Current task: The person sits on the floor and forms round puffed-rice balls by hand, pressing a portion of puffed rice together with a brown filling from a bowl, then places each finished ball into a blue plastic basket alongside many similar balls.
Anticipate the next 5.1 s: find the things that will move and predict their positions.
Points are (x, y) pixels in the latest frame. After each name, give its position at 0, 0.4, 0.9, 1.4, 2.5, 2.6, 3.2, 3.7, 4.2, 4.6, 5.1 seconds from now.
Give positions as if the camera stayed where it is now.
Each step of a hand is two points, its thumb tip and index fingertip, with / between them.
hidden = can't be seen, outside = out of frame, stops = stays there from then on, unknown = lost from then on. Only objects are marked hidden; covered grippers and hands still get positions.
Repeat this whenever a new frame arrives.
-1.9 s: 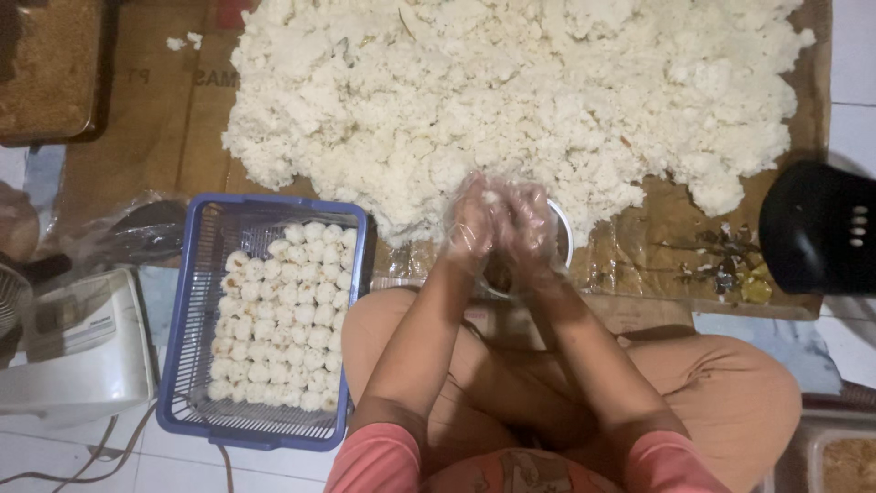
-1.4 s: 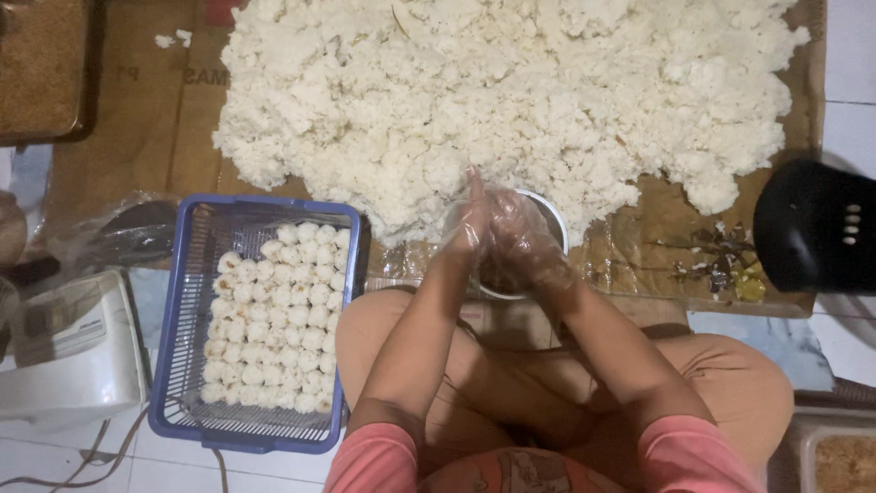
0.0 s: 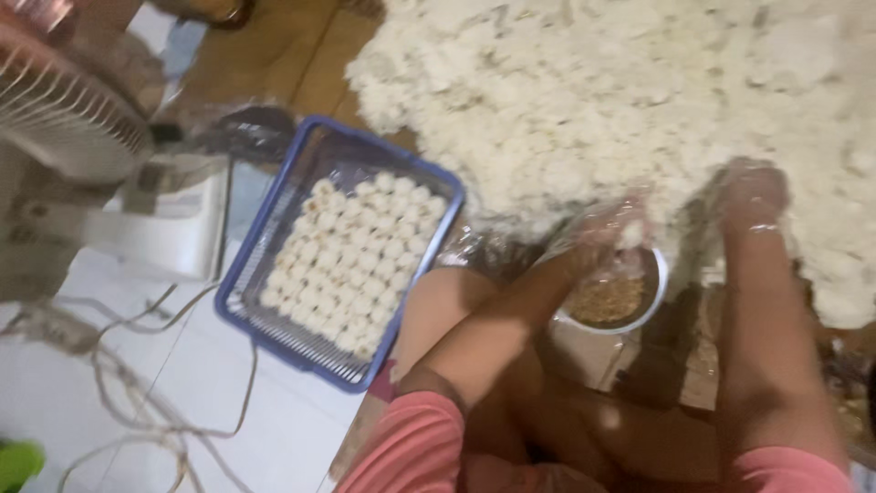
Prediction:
white filled rice ball: (630, 234) (340, 177) (352, 175) (370, 173) stops
white filled rice ball: hidden hidden hidden hidden (590, 232) (587, 219) (594, 218) (595, 229) (600, 232) (593, 232) (585, 195)
left hand: (640, 205)/(640, 206) (357, 156)/(356, 162) (384, 153)/(369, 152) (501, 154)/(492, 128) (581, 186)/(602, 211) (572, 182)/(590, 205) (589, 200)/(584, 194) (587, 202)/(606, 201) (581, 198)/(604, 213) (591, 188)/(578, 204) (570, 185)/(583, 191)
right hand: (729, 188)/(739, 182) (741, 231)/(750, 230) (700, 245)/(708, 249) (685, 218)/(692, 207) (584, 229)/(588, 201) (597, 226)/(604, 207) (595, 279)/(594, 280) (608, 229)/(603, 224) (602, 231)/(598, 219) (558, 246)/(587, 204) (589, 209)/(589, 184)

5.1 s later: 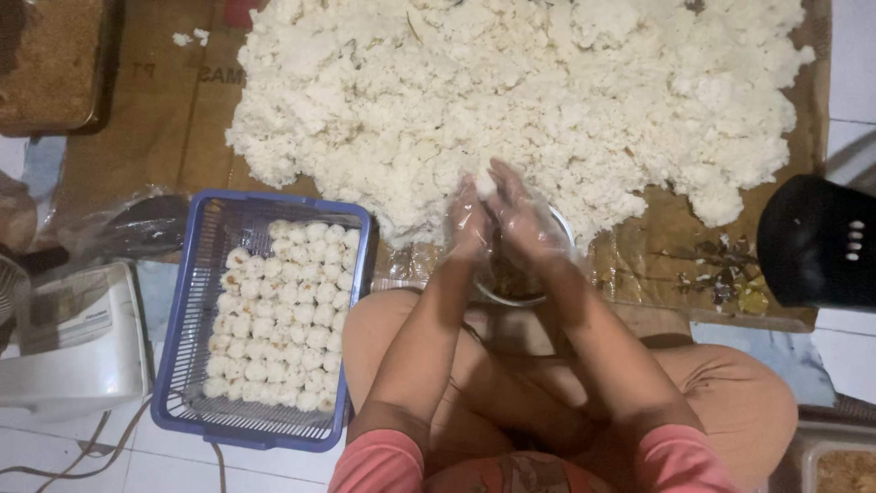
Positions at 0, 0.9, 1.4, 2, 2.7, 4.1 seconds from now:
white filled rice ball: (485, 185) (536, 202) (259, 257) (266, 245) stops
left hand: (473, 180)/(488, 181) (546, 201)/(537, 173) (270, 237)/(258, 231) (356, 177)/(340, 162) (486, 177)/(507, 180) (490, 194)/(512, 189)
right hand: (496, 196)/(489, 174) (641, 225)/(647, 220) (652, 195)/(663, 186) (605, 161)/(609, 155) (505, 208)/(500, 199) (513, 204)/(508, 200)

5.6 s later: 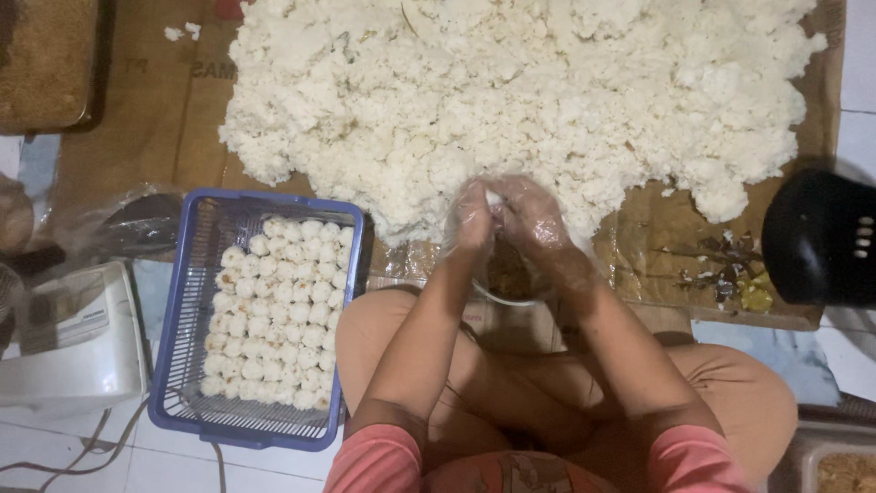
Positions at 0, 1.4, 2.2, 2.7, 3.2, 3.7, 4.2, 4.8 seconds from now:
white filled rice ball: (494, 203) (246, 229) (252, 228) stops
white filled rice ball: hidden hidden hidden (596, 181) (491, 211) (485, 195) (489, 198) (495, 201)
left hand: (478, 177)/(493, 184) (238, 215)/(244, 219) (298, 177)/(288, 176) (484, 174)/(490, 167) (485, 175)/(509, 183) (470, 172)/(483, 177) (485, 186)/(479, 180) (475, 181)/(490, 183)
right hand: (492, 206)/(484, 182) (619, 185)/(625, 180) (601, 194)/(614, 184) (585, 179)/(590, 168) (500, 218)/(499, 197) (504, 215)/(508, 203) (511, 235)/(517, 242) (519, 197)/(511, 191)

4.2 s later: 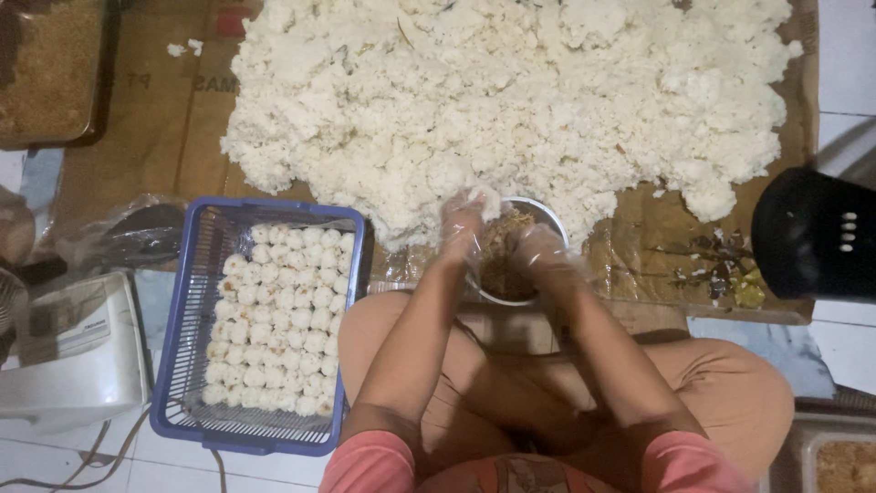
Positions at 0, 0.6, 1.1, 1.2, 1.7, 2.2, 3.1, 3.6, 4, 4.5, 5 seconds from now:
white filled rice ball: (486, 203) (493, 204) (495, 205) (495, 205) (496, 212) (494, 212) (490, 211) (262, 214) (258, 253) (241, 251) (241, 251)
left hand: (482, 192)/(475, 187) (472, 186)/(486, 188) (479, 188)/(501, 183) (479, 192)/(503, 190) (479, 191)/(496, 192) (483, 177)/(501, 214) (499, 192)/(498, 187) (293, 204)/(275, 192) (257, 230)/(254, 228) (352, 174)/(337, 159) (486, 183)/(507, 187)
right hand: (509, 240)/(515, 246) (515, 201)/(508, 195) (519, 243)/(513, 248) (522, 229)/(516, 235) (511, 205)/(508, 198) (495, 202)/(493, 179) (511, 210)/(497, 193) (588, 177)/(599, 176) (621, 201)/(632, 193) (597, 210)/(603, 204) (489, 241)/(487, 220)

